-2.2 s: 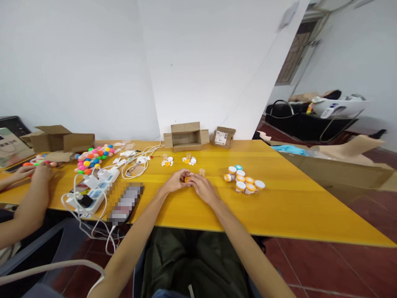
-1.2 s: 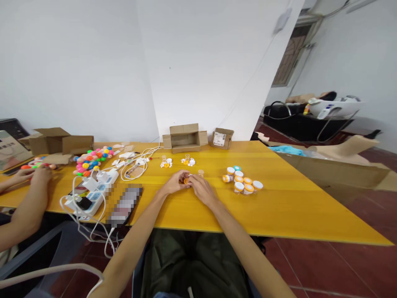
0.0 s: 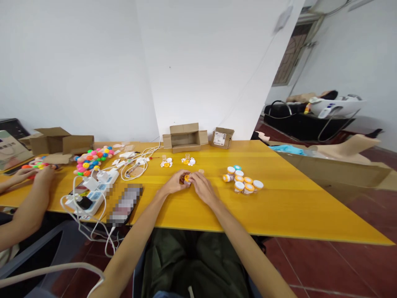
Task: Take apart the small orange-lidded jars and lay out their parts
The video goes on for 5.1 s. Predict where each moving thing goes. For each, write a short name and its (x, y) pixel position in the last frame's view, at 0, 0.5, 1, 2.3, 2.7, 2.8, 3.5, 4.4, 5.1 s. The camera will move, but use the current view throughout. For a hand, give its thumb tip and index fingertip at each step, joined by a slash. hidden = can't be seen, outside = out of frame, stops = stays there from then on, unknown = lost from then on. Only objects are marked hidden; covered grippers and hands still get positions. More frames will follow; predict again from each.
white round lid insert: hidden (181, 175) (180, 174) (186, 181) (186, 181) (186, 180) (187, 181) (188, 181) hidden
left hand: (191, 187)/(192, 176) (182, 180)/(186, 172) (181, 177)/(184, 170) (188, 185)/(191, 174) stops

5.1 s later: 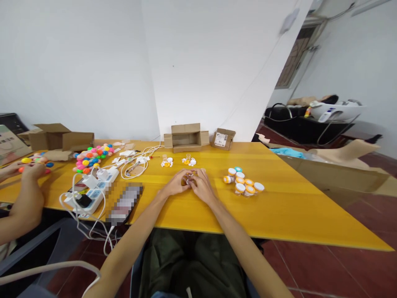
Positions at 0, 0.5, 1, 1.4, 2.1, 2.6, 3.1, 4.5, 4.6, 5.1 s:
left hand: (191, 186)/(194, 175) (190, 185)/(195, 176) (189, 185)/(195, 175) (190, 185)/(195, 175) (188, 183)/(192, 176) (181, 177)/(186, 172) (180, 181)/(186, 175) (191, 183)/(191, 182) stops

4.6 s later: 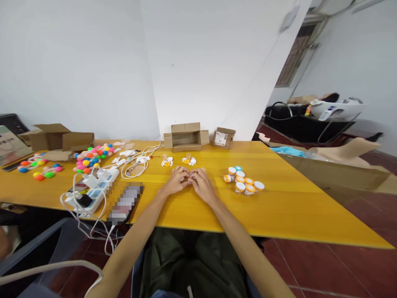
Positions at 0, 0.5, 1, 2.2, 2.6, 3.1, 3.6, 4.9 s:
left hand: (191, 182)/(191, 181) (190, 181)/(191, 181) (188, 180)/(190, 179) (182, 178)/(184, 178) (182, 177)/(183, 177) (188, 180)/(190, 173) (189, 183)/(193, 172) (185, 175)/(188, 176)
right hand: (191, 179)/(188, 182) (190, 179)/(188, 182) (192, 176)/(189, 179) (194, 176)/(190, 180) (194, 176)/(189, 179) (191, 176)/(186, 178) (193, 177)/(187, 179) (199, 173)/(195, 173)

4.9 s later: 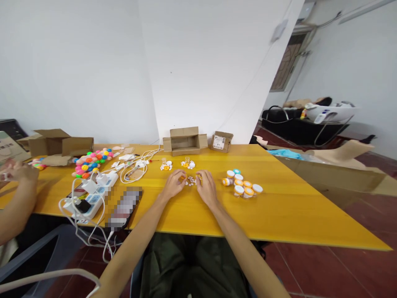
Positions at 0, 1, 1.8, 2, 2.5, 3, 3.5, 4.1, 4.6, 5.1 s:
small clear jar: hidden hidden hidden hidden hidden (209, 170) (208, 165) hidden hidden (204, 159)
left hand: (185, 179)/(187, 179) (188, 185)/(187, 176) (202, 186)/(198, 173) (204, 181)/(201, 175) (206, 175)/(203, 174) (207, 169)/(205, 168) (207, 164)/(205, 162) (210, 163)/(204, 158) (209, 163)/(203, 156) (206, 165)/(202, 158)
right hand: (198, 177)/(194, 176) (201, 174)/(199, 172) (205, 167)/(198, 173) (212, 167)/(203, 172) (215, 169)/(207, 171) (215, 171)/(207, 170) (213, 172)/(205, 171) stops

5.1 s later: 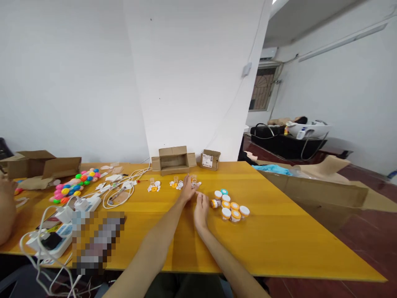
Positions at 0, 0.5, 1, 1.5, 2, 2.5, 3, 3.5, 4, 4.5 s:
small clear jar: (218, 204) (218, 204) hidden hidden hidden (187, 203) (186, 205) stops
orange and white jar lid: (214, 204) (214, 204) (206, 204) (199, 204) (192, 204) (187, 204) (188, 206) stops
left hand: (197, 185)/(193, 178) (191, 183)/(188, 177) (191, 192)/(192, 185) (189, 201)/(192, 194) (190, 211)/(194, 202) (191, 205)/(193, 201) (188, 198)/(188, 205) (191, 204)/(189, 207) stops
right hand: (201, 194)/(194, 194) (198, 196)/(193, 196) (206, 202)/(201, 202) unknown

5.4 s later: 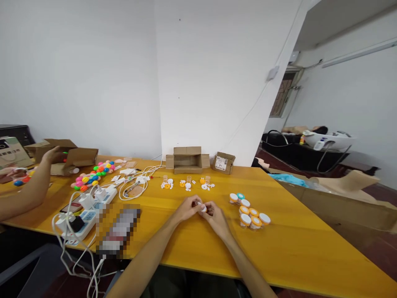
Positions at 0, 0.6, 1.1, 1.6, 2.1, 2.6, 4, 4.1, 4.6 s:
small clear jar: (200, 205) (199, 205) (198, 206) (184, 192) (182, 196) hidden (182, 197) stops
left hand: (205, 206)/(203, 206) (206, 207)/(202, 205) (205, 205)/(200, 206) (189, 192)/(187, 195) (184, 198)/(184, 199) (191, 196)/(190, 193) (198, 199)/(201, 200) (197, 198)/(200, 197) (202, 202)/(204, 202)
right hand: (197, 209)/(201, 208) (197, 209)/(200, 209) (197, 210)/(200, 209) (197, 211)/(200, 208) (197, 210)/(200, 208) (197, 210)/(200, 208) (202, 206)/(200, 200) (202, 207)/(201, 202) (203, 203)/(202, 203)

